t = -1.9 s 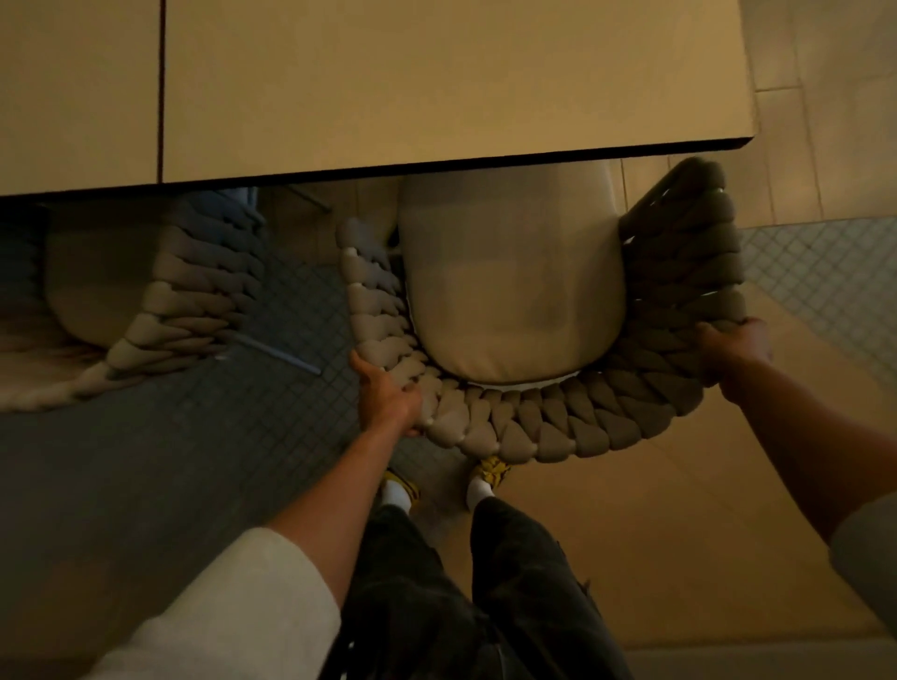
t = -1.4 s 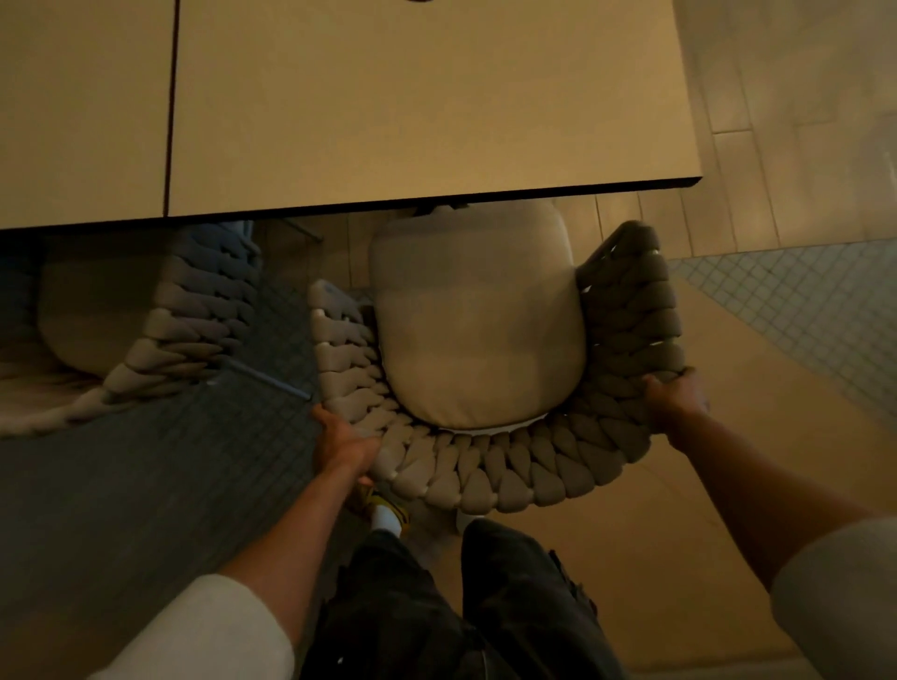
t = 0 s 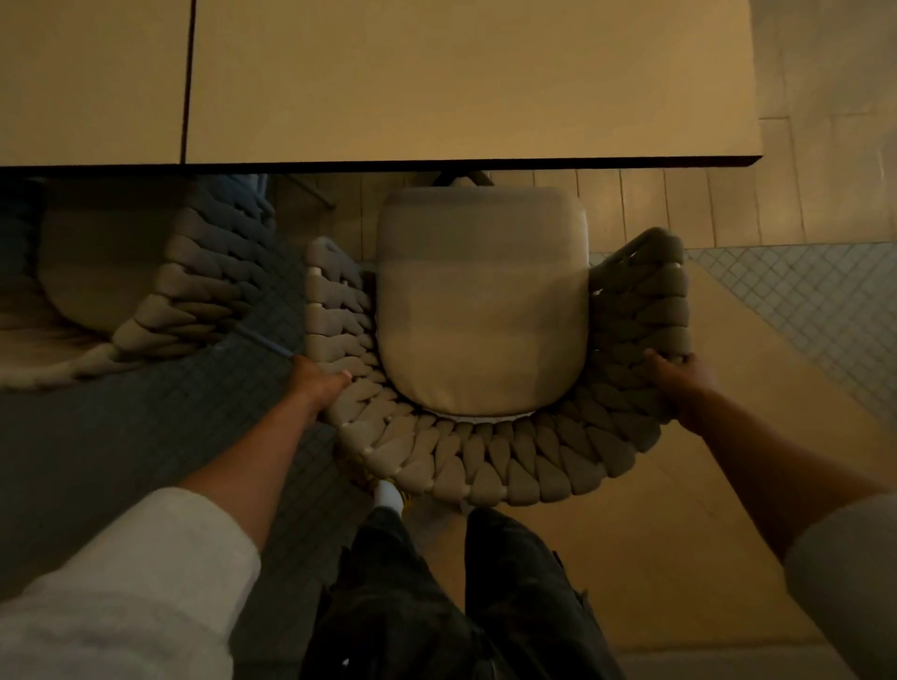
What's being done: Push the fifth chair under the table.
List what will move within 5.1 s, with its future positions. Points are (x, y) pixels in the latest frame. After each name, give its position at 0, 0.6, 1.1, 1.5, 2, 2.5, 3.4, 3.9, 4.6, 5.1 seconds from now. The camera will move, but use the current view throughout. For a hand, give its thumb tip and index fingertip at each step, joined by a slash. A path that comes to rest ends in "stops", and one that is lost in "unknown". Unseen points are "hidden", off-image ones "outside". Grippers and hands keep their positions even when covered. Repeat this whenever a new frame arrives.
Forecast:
grey woven-back chair: (488, 353) (460, 364) (438, 325) (439, 319) (441, 320) (441, 320) (267, 295) stops
left hand: (353, 375)/(314, 363) (322, 409)/(299, 409) (290, 344)/(267, 347) (291, 335)/(265, 333) (296, 346)/(259, 329) (288, 339)/(249, 328) (222, 336)/(202, 320) outside outside outside
right hand: (639, 349)/(660, 360) (618, 347)/(635, 351) (592, 312)/(612, 321) (593, 306)/(615, 321) (598, 311)/(618, 323) (592, 309)/(612, 319) (435, 323)/(483, 305) (166, 299)/(235, 295) (77, 272)/(157, 271) (119, 291)/(198, 286)

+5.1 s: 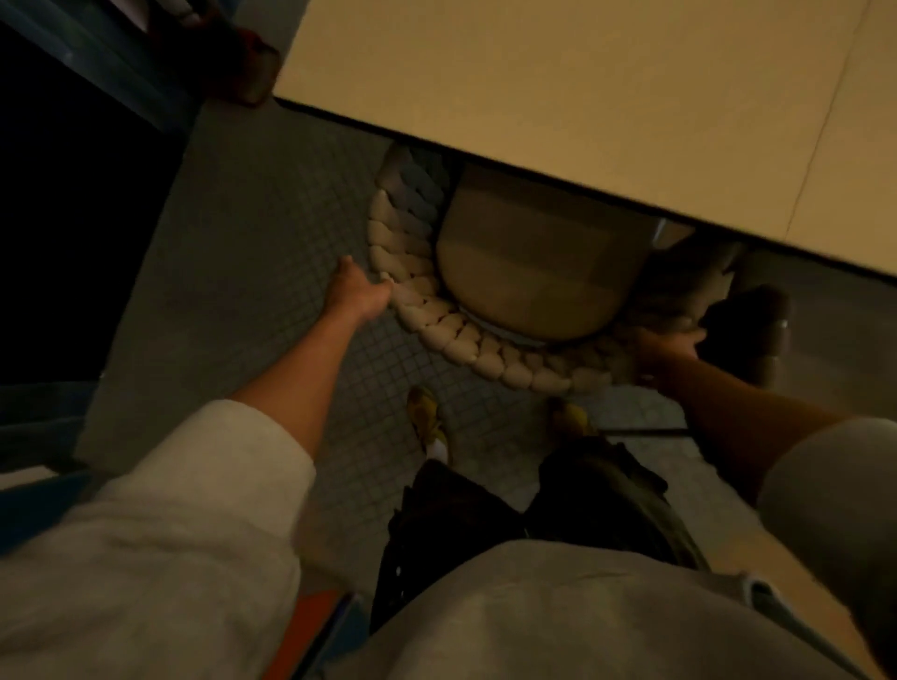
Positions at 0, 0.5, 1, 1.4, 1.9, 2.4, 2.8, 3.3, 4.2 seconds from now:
grey woven-back chair: (533, 280) (524, 283) (492, 282) (473, 290) (477, 300) (481, 310) (491, 311) (490, 313) (486, 317)
left hand: (391, 275)/(345, 255) (408, 250)/(382, 238) (369, 272)/(359, 255) (358, 298)/(339, 287) (360, 321)/(357, 316) (362, 318)/(361, 307) (367, 324)/(357, 306) unknown
right hand: (630, 326)/(670, 334) (637, 320)/(678, 334) (597, 357)/(652, 354) (592, 359)/(651, 338) (603, 372)/(660, 352) (597, 396)/(656, 378) (598, 392)/(630, 394) (597, 400)/(629, 400) (592, 400)/(627, 402)

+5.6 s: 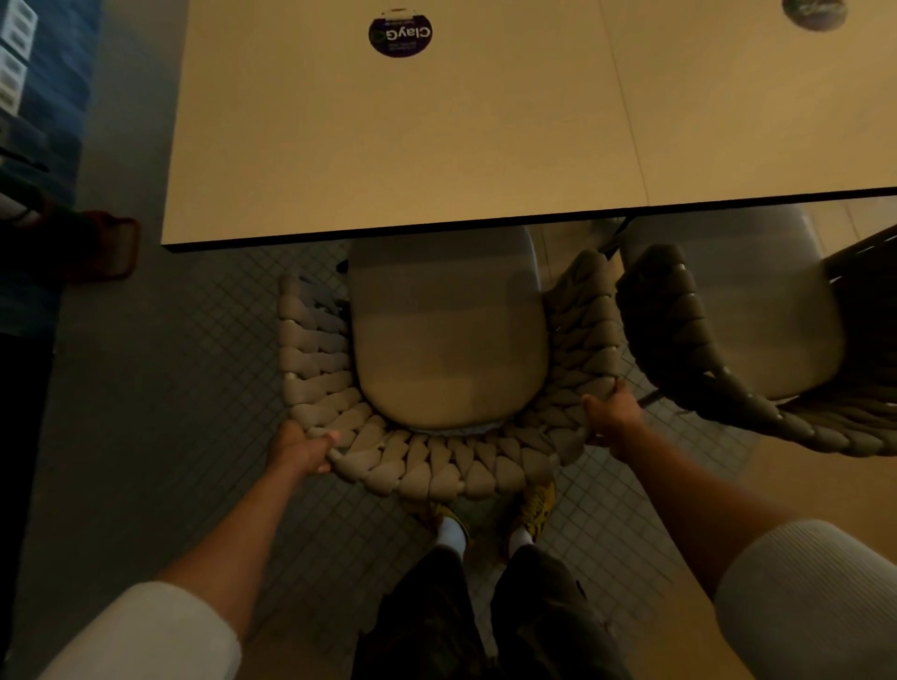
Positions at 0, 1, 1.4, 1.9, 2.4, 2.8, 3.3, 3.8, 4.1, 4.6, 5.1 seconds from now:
left hand: (338, 439)/(327, 430) (345, 441)/(288, 436) (315, 374)/(287, 385) (313, 353)/(273, 357) (314, 366)/(279, 367) (318, 351)/(279, 352) (314, 356)/(271, 354) (312, 354)/(271, 353) (316, 363)/(271, 360) (338, 443)/(294, 404) (328, 442)/(287, 412)
right hand: (582, 397)/(607, 381) (595, 383)/(618, 387) (592, 324)/(615, 330) (585, 333)/(609, 341) (586, 325)/(612, 322) (588, 313)/(615, 314) (580, 305)/(606, 304) (575, 308)/(604, 304) (580, 321)/(607, 307) (586, 383)/(609, 365) (582, 398)/(599, 392)

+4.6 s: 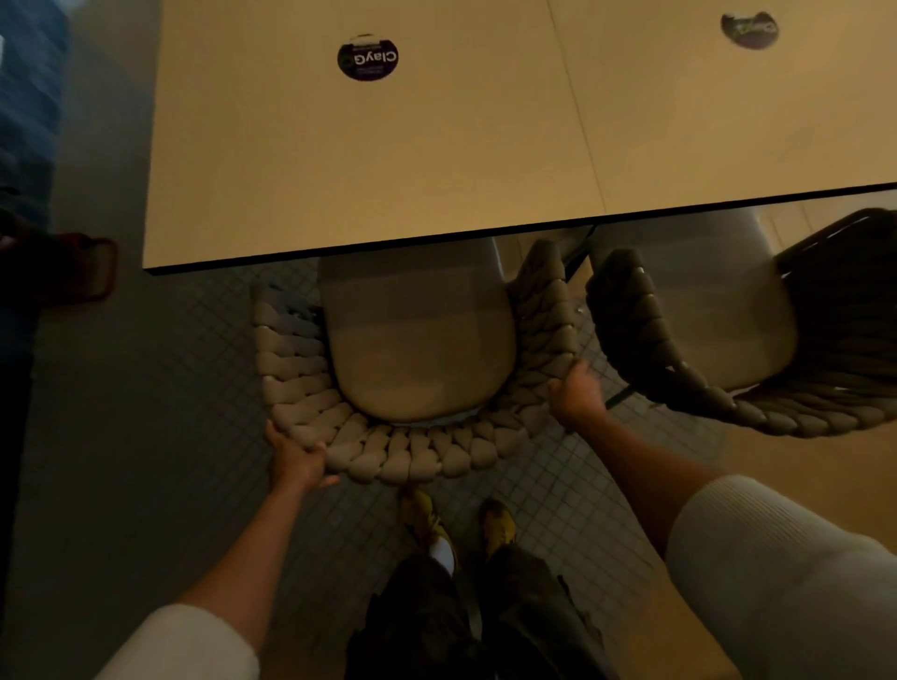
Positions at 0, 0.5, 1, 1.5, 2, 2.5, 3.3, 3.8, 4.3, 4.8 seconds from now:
grey woven-back chair: (729, 334) (729, 334) (729, 334) (729, 334) (723, 334) (704, 339) (696, 343) (709, 340) (721, 340) (708, 327)
left hand: (324, 452)/(279, 417) (314, 452)/(273, 425) (364, 426)/(316, 397) (652, 380)/(622, 362) (715, 360)/(641, 348) (682, 355)/(635, 340) (673, 357)/(631, 341) (675, 355)/(623, 342) (682, 357)/(635, 342) (668, 344)/(621, 333)
right hand: (555, 383)/(576, 365) (552, 397)/(568, 390) (576, 390)/(613, 396) (765, 364)/(774, 370) (889, 350)/outside outside outside outside outside outside

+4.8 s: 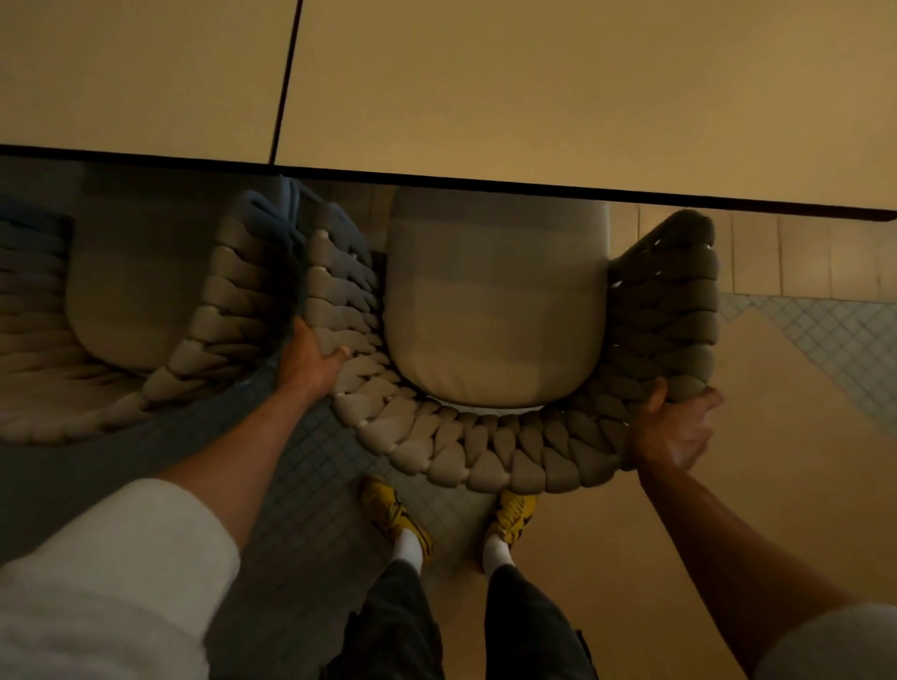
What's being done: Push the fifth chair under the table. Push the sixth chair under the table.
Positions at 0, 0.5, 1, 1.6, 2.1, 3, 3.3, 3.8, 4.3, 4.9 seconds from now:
grey woven-back chair: (502, 342) (496, 342) (496, 345) (497, 343) (488, 289) (488, 289) (488, 289) hidden hidden hidden
left hand: (351, 350)/(305, 323) (346, 340)/(301, 311) (352, 346)/(305, 318) (384, 398)/(315, 340) (548, 461)/(537, 386) outside outside outside outside outside
right hand: (665, 382)/(694, 399) (657, 386)/(690, 401) (661, 387)/(693, 402) (649, 404)/(690, 411) (704, 498)/(738, 460) outside outside outside outside outside

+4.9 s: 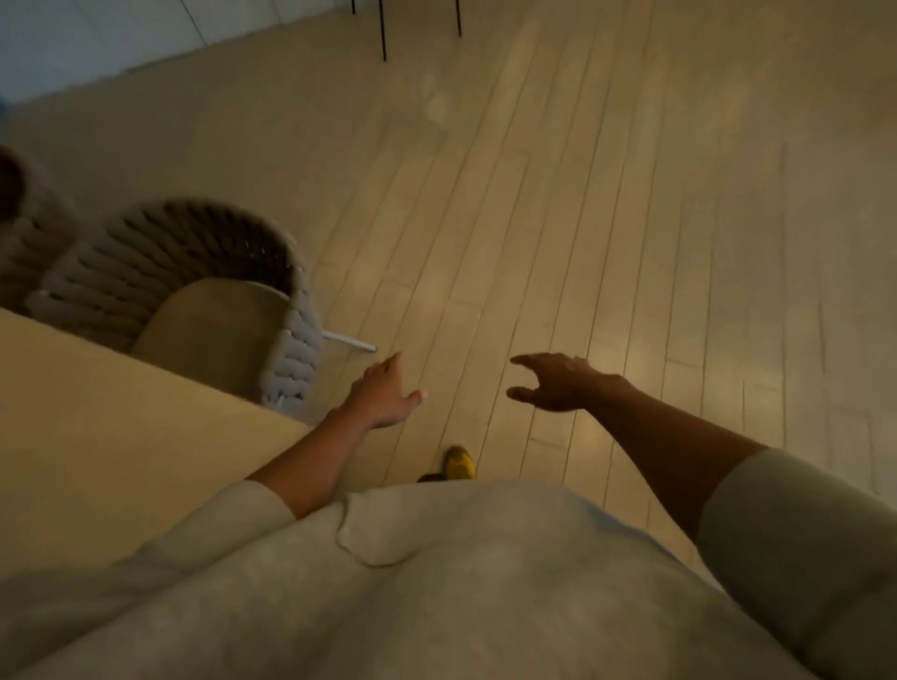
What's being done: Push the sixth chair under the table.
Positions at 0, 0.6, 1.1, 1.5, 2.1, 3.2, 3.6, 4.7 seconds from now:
grey woven-back chair: (196, 308) (196, 308) (196, 308) (196, 308) (196, 308) (206, 282) (202, 271) (203, 280)
left hand: (425, 390)/(396, 351) (374, 239)/(343, 244) (275, 194)/(254, 226) (177, 140)/(170, 191) (163, 168)/(175, 212) (284, 303)/(308, 305) stops
right hand: (510, 390)/(516, 355) (445, 170)/(441, 153) (264, 87)/(235, 79) (190, 103)/(170, 106) (120, 150)/(103, 172) (98, 244)/(94, 239) (111, 223)/(106, 217) (101, 242)/(92, 237)

